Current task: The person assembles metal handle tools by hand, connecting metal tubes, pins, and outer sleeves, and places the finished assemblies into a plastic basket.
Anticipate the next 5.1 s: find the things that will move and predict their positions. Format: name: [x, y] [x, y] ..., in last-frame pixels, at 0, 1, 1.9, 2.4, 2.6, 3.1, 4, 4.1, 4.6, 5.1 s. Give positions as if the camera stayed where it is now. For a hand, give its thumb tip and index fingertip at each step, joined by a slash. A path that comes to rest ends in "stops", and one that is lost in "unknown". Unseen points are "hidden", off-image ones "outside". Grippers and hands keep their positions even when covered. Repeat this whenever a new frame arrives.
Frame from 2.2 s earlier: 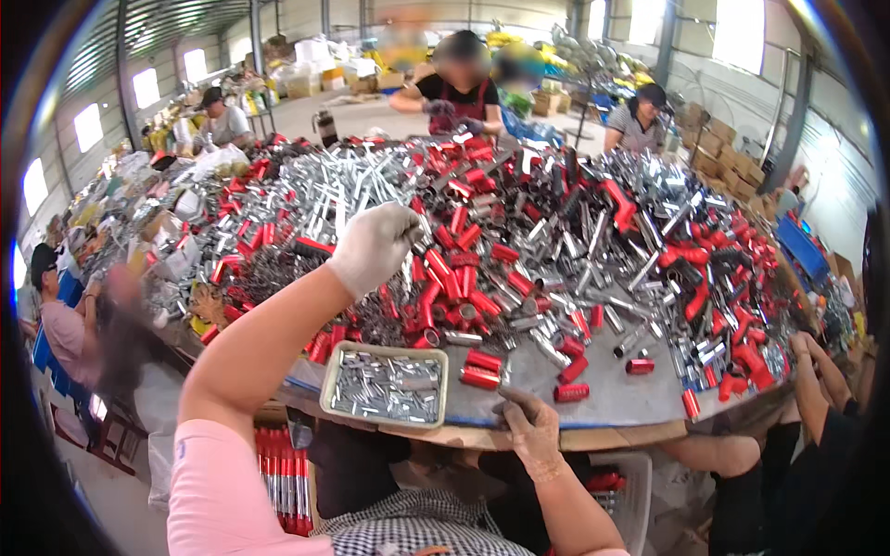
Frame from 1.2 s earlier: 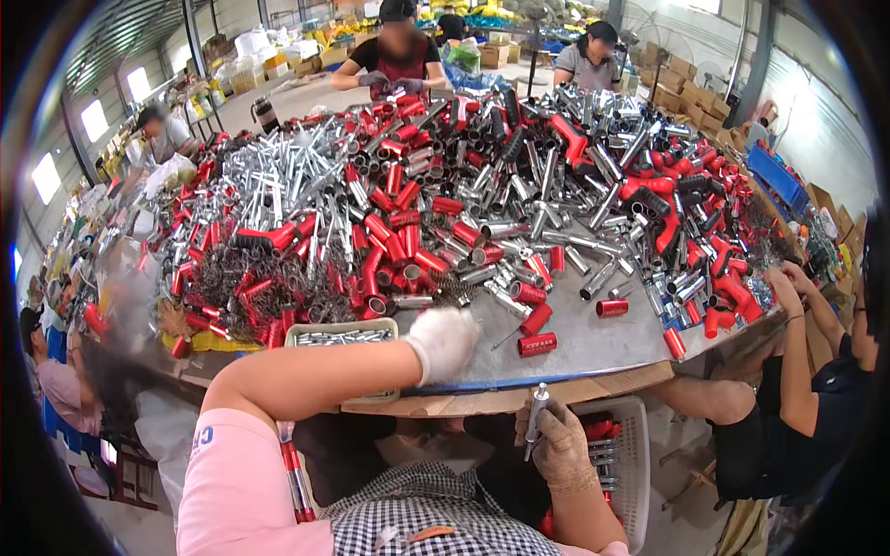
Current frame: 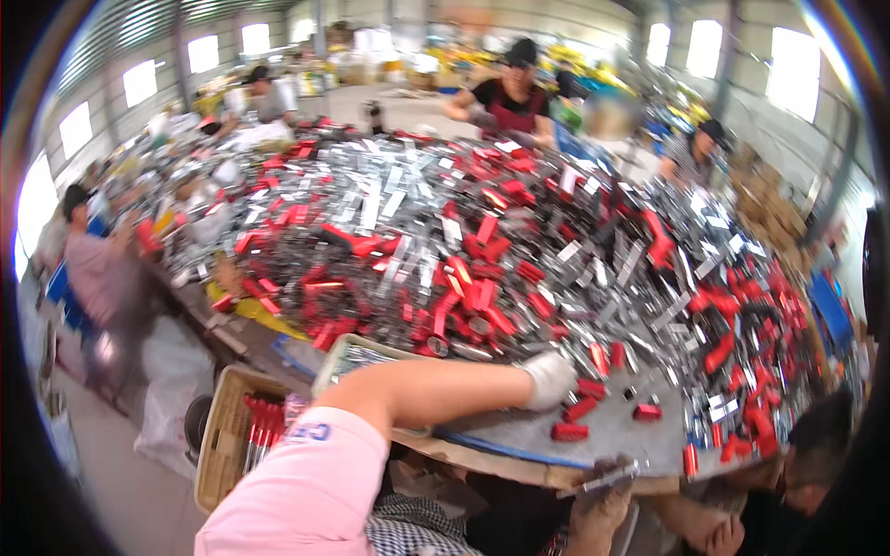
thin steel plunger rod: [604, 481] [498, 469] [464, 456] [489, 451] [474, 493] [474, 511] [511, 442] [515, 442] [493, 476] hidden
short chrome tube: hidden [436, 390] [464, 456] [479, 448] [452, 476] [436, 482] [485, 413] [489, 414] [454, 449] [466, 471]
left hand: [554, 391]/[554, 389] [424, 376]/[439, 367] [466, 473]/[479, 444] [485, 465]/[485, 441] [446, 477]/[438, 471] [421, 428]/[415, 420] [501, 295]/[504, 287] [500, 285]/[502, 271] [409, 432]/[421, 416] [436, 467]/[436, 457]
right hand: [632, 477]/[620, 457] [503, 451]/[486, 467] [446, 465]/[476, 403] [487, 463]/[505, 422] [470, 508]/[473, 468] [457, 521]/[458, 487] [502, 444]/[503, 423] [505, 444]/[505, 424] [475, 478]/[482, 456] [434, 486]/[472, 429]

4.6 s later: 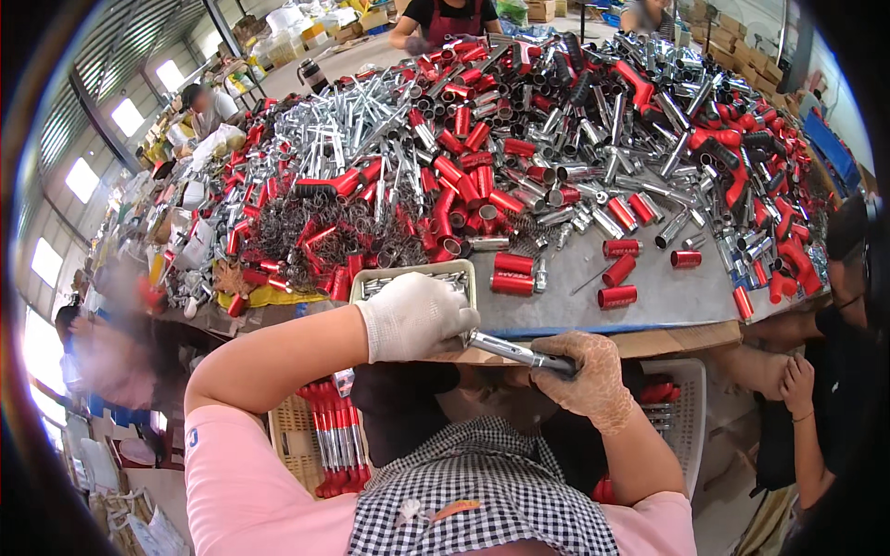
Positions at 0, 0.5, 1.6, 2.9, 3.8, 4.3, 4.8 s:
short chrome tube: [506, 349] [526, 369] [546, 297] hidden hidden hidden hidden
long chrome outer tube: hidden hidden [557, 132] [468, 400] [463, 411] [460, 418] [460, 403]
left hand: [455, 347]/[461, 326] [495, 375]/[491, 364] [564, 152]/[558, 133] [445, 380]/[445, 393] [442, 404]/[447, 418] [439, 391]/[442, 407] [450, 370]/[450, 392]
right hand: [538, 374]/[537, 347] [499, 396]/[518, 320] [552, 319]/[559, 298] [467, 425]/[462, 383] [453, 441]/[457, 392] [453, 436]/[458, 387] [448, 421]/[456, 378]

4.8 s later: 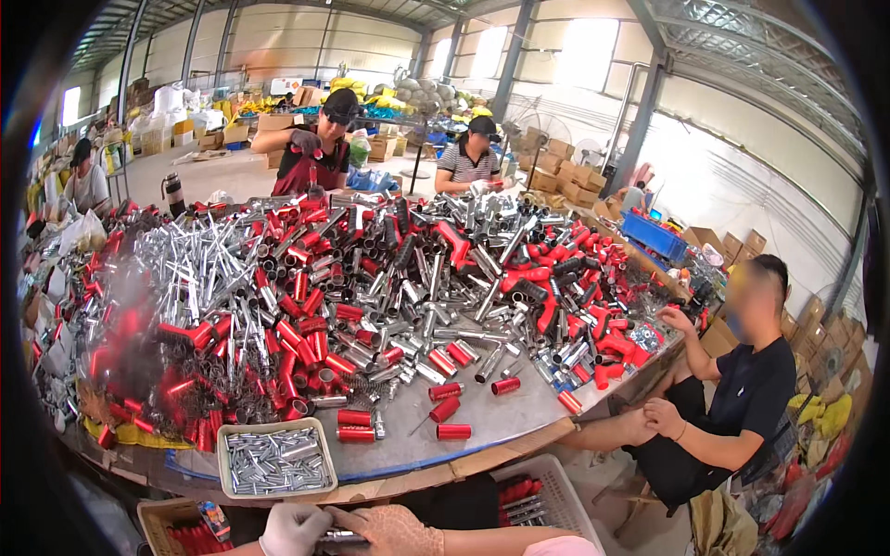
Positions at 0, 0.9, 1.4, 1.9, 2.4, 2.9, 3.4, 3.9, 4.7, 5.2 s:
long chrome outer tube: [342, 537] [355, 513] [362, 508] [357, 505] [361, 503] [363, 516] [371, 531] [373, 533] [400, 543] [433, 547]
small steel pin: hidden hidden hidden hidden [277, 438] [317, 483] [340, 523] hidden hidden hidden
left hand: [324, 512]/[330, 530] [255, 440]/[253, 439] [279, 454]/[275, 454] [268, 454]/[271, 444] [275, 449]/[281, 441] [324, 494]/[314, 461] [349, 524]/[334, 512] [356, 551]/[360, 543] [392, 552]/[392, 535] outside/[400, 549]
right hand: [337, 553]/[330, 517] [366, 531]/[363, 502] [374, 527]/[371, 500] [369, 525]/[370, 498] [372, 525]/[371, 497] [366, 535]/[363, 506] [366, 548]/[363, 512] [372, 544]/[369, 516] outside/[402, 522] outside/[443, 521]

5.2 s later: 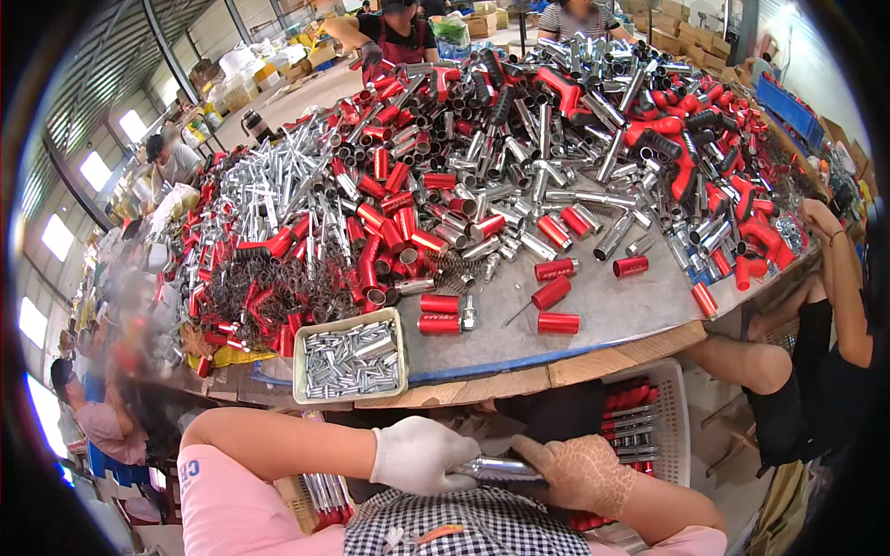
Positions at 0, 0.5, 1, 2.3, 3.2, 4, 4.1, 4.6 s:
long chrome outer tube: [498, 470] [519, 426] [535, 406] [397, 427] [367, 464] hidden hidden hidden
red metal sleeve: [439, 304] [426, 260] [413, 214] [355, 390] [347, 398] [404, 429] [418, 431] [432, 426]
red metal sleeve: [439, 325] [439, 325] [438, 291] [454, 306] stops
left hand: [468, 485]/[462, 466] [451, 353]/[456, 319] [429, 233]/[400, 194] [313, 391]/[303, 333] [354, 422]/[378, 421] [420, 451]/[402, 431] [437, 453]/[417, 434] [440, 436]/[443, 398]
right hand: [523, 488]/[522, 439] [541, 465]/[536, 426] [549, 452]/[550, 411] [391, 451]/[400, 421] [485, 285]/[488, 262] [433, 428]/[422, 407] [450, 436]/[436, 419] [467, 415]/[454, 396]

